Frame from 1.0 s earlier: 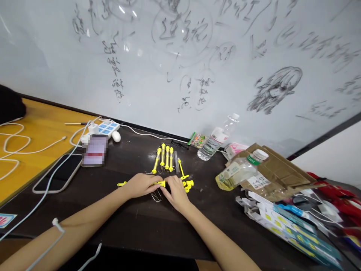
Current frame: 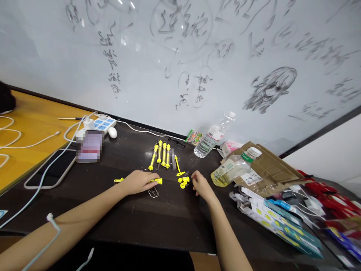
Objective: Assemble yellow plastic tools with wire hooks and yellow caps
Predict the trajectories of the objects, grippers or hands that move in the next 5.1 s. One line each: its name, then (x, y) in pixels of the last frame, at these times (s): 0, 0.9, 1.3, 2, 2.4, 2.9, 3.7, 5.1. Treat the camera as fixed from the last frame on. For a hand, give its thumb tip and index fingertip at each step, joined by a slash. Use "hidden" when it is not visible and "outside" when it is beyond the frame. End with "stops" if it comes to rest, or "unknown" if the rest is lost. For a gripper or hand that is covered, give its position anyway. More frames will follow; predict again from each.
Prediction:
yellow end cap: (160, 181) (158, 173) (160, 174) (161, 175) (163, 180) (164, 181) (161, 187) (160, 186)
left hand: (158, 182)/(159, 181) (157, 178)/(157, 174) (157, 178)/(158, 175) (157, 179)/(159, 176) (159, 183)/(159, 182) (159, 184)/(155, 185) (159, 190)/(153, 189) (155, 193)/(154, 180)
right hand: (195, 181)/(192, 179) (160, 181)/(161, 179) (158, 182)/(158, 186) (161, 185)/(159, 190) (162, 183)/(163, 183) (163, 181)/(161, 179) (163, 185)/(160, 186) (162, 185)/(160, 183)

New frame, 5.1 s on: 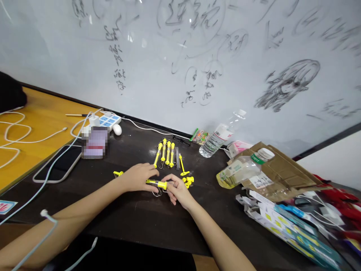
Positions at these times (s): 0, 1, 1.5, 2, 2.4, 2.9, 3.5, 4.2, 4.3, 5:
clear tube spring scale with yellow rod and hook: (144, 180) (152, 172) (150, 177) (147, 177) (147, 175) (148, 176) (149, 181) (151, 177) (151, 176) (150, 181)
yellow end cap: (163, 185) (173, 178) (172, 179) (171, 180) (172, 181) (171, 178) (170, 182) (172, 173) (172, 173) (170, 178)
left hand: (158, 192)/(157, 178) (143, 172)/(143, 172) (143, 171)/(143, 169) (144, 171)/(139, 174) (138, 158)/(140, 166) (144, 179)/(142, 182) (146, 185)/(147, 185) (146, 180)/(148, 178) (147, 179)/(148, 179) (149, 185)/(151, 181)
right hand: (164, 184)/(163, 182) (172, 178)/(169, 174) (171, 179)/(169, 175) (174, 180)/(167, 173) (167, 182)/(165, 179) (173, 177)/(170, 177) (170, 181)/(169, 180) (174, 177)/(175, 176) (173, 177)/(173, 180) (170, 181)/(169, 181)

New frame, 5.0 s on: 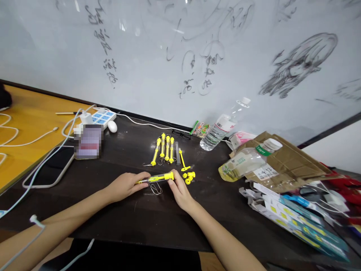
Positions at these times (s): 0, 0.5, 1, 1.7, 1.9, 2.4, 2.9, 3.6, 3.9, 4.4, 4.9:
clear tube spring scale with yellow rod and hook: (149, 180) (149, 180) (149, 180) (150, 179) (149, 177) (148, 178) (140, 177) stops
left hand: (148, 185)/(150, 180) (147, 184)/(148, 179) (147, 185)/(147, 184) (149, 184)/(148, 184) (147, 181)/(147, 180) (152, 180)/(156, 171) (166, 180)/(168, 170) (164, 182)/(168, 172) (165, 184)/(169, 173) (164, 183)/(169, 172) (164, 180)/(168, 170)
right hand: (170, 179)/(168, 180) (169, 181)/(168, 182) (168, 179)/(164, 176) (168, 175)/(162, 171) (168, 175)/(163, 171) (167, 175)/(164, 173) (166, 177)/(163, 178) (165, 179)/(162, 182) (167, 180)/(167, 188) (167, 179)/(165, 185) (166, 176)/(164, 182)

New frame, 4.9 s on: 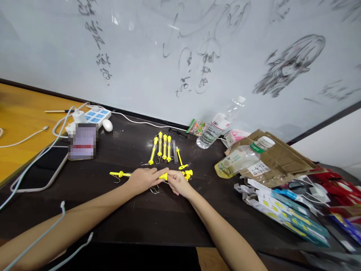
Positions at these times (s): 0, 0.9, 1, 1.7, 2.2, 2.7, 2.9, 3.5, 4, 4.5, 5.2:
clear tube spring scale with yellow rod and hook: (137, 175) (135, 172) (134, 172) (142, 176) (141, 176) (143, 175) (144, 175) (144, 171) (142, 171) (138, 172) (143, 170)
yellow end cap: (164, 177) (162, 168) (162, 168) (168, 175) (166, 176) (165, 173) (166, 174) (172, 170) (172, 172) (172, 175) (169, 179)
left hand: (162, 179)/(166, 169) (159, 172)/(162, 160) (157, 172)/(162, 159) (151, 178)/(156, 166) (144, 181)/(143, 173) (141, 177)/(144, 175) (142, 178)/(144, 174) (141, 175)/(143, 171) (140, 174)/(137, 174) (138, 173)/(140, 167) (143, 175)/(147, 173)
right hand: (164, 175)/(162, 180) (161, 180)/(159, 179) (160, 180)/(156, 178) (162, 177)/(162, 173) (161, 178)/(165, 173) (166, 173)/(168, 171) (168, 172)/(168, 171) (175, 167)/(174, 168) (174, 167)/(173, 168) (173, 170)/(171, 171) (166, 181)/(167, 181)

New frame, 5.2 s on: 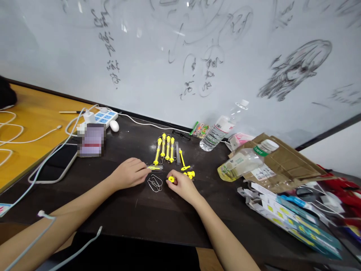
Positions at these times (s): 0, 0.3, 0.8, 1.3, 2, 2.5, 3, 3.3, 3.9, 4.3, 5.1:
clear tube spring scale with yellow rod and hook: (147, 168) (138, 168) stops
left hand: (146, 174)/(150, 172) (160, 182)/(158, 182) (163, 177)/(163, 177) (165, 179)/(165, 179) (171, 208)/(168, 202) (170, 214)/(171, 205) (171, 213)/(172, 205) (171, 211)/(171, 203) (170, 212)/(171, 205) (172, 206)/(169, 202) (169, 188)/(165, 188)
right hand: (168, 181)/(169, 180) (169, 178)/(169, 179) (171, 173)/(171, 176) (175, 169)/(172, 175) (173, 170)/(170, 175) (172, 171)/(169, 176) (170, 171)/(168, 176) (171, 170)/(169, 175) stops

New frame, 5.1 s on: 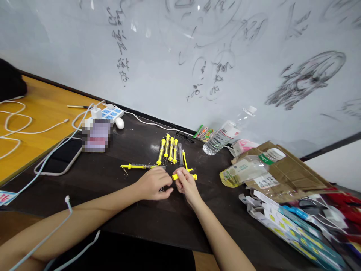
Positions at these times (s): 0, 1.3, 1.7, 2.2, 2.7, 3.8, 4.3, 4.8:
clear tube spring scale with yellow rod and hook: (143, 166) (143, 166) (143, 166) (143, 166) (143, 166) (143, 166) (145, 167) (152, 172)
yellow end cap: (175, 177) (172, 180) (175, 178) (174, 177) (194, 176) (198, 174) hidden hidden
left hand: (172, 189)/(168, 188) (171, 215)/(167, 205) (173, 193)/(167, 192) (171, 181)/(168, 180) (171, 183)/(168, 183) (172, 181)/(171, 181) (143, 170)/(146, 163) (154, 174)/(153, 173)
right hand: (177, 170)/(175, 175) (174, 173)/(172, 177) (177, 171)/(174, 175) (175, 171)/(173, 175) (198, 170)/(200, 174) (173, 182)/(174, 182) (186, 179)/(185, 177) (170, 180)/(169, 175)

